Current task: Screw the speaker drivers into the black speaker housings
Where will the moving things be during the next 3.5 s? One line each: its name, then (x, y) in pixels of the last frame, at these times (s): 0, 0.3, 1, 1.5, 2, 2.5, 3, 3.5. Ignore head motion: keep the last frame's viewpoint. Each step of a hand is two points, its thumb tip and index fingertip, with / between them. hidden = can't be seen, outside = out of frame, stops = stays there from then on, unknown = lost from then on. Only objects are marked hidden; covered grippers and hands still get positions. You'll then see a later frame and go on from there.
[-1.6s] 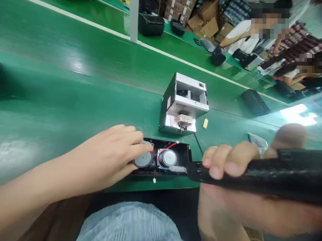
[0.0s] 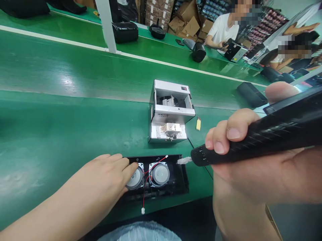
black electric screwdriver: hidden hidden (253, 70) (248, 71) (253, 124) (231, 127) (224, 129) (257, 106)
black speaker housing with two drivers: (148, 177) (148, 176) (164, 178) stops
left hand: (120, 179)/(131, 179) (120, 179)/(138, 170) (146, 211)/(153, 166) (149, 187)/(154, 171) (147, 184)/(154, 172) (143, 181)/(155, 172) (142, 181)/(155, 174) (144, 182)/(154, 171)

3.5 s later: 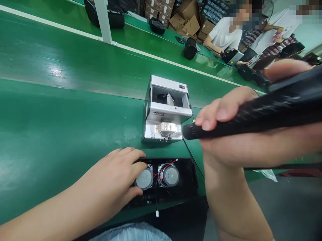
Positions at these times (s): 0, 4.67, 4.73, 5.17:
black electric screwdriver: (264, 110) (186, 161) (189, 165) (186, 170)
left hand: (135, 184)/(146, 172) (145, 188)/(141, 178) stops

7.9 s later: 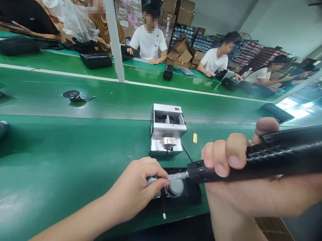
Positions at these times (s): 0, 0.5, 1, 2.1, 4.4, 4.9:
black electric screwdriver: (264, 159) (253, 150) (201, 100) (217, 178) (211, 218) (218, 216)
left hand: (165, 178)/(168, 185) (149, 178)/(152, 171) (142, 218)/(151, 180) (148, 195)/(158, 182) (146, 228)/(154, 237) (145, 226)/(152, 237)

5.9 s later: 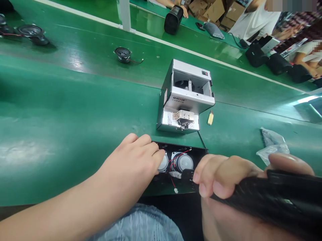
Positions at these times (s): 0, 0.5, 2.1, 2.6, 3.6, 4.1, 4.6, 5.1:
black electric screwdriver: (269, 195) (247, 187) hidden (252, 236) hidden hidden (207, 99) (192, 103)
black speaker housing with two drivers: (171, 167) (170, 167) (169, 169) (170, 165) (172, 162) (171, 163) (169, 161) (167, 161)
left hand: (152, 163)/(158, 161) (149, 166)/(156, 165) (155, 168)/(158, 162) (155, 169)/(160, 158) (144, 194)/(155, 132) (147, 194)/(158, 132) (148, 193)/(159, 134) (150, 194)/(160, 136)
right hand: (268, 189)/(283, 161) (264, 179)/(251, 159) unknown

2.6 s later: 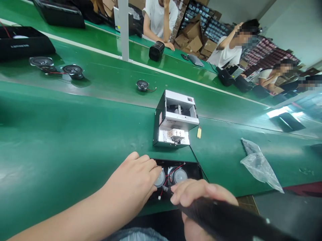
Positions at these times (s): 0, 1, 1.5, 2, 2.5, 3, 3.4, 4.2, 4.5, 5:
black electric screwdriver: (226, 221) (239, 91) (222, 136) (190, 133) (183, 133) (187, 133) (186, 140) (242, 125) (235, 94) (236, 98)
left hand: (154, 185)/(158, 174) (145, 212)/(153, 149) (149, 212)/(156, 149) (150, 211)/(158, 150) (152, 210)/(159, 153) (154, 206)/(159, 155) (152, 214)/(158, 159) (146, 205)/(154, 150) (147, 205)/(152, 149) (145, 210)/(153, 150)
right hand: (225, 208)/(212, 189) (257, 103)/(205, 88) (314, 118)/(219, 97) (233, 131)/(171, 112) (219, 136)/(166, 115) (197, 142)/(160, 130) (206, 169)/(159, 139) (266, 148)/(202, 110) (260, 100)/(209, 93) (251, 102)/(208, 85)

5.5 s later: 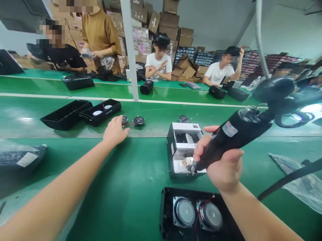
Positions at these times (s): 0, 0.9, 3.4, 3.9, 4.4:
round speaker driver with red wire: (122, 120) (92, 176) (97, 178) stops
left hand: (132, 128)/(126, 117) (101, 177)/(98, 163) outside/(178, 186) outside/(179, 185) outside/(180, 186)
right hand: (244, 151)/(205, 132) (247, 142)/(210, 129) unknown

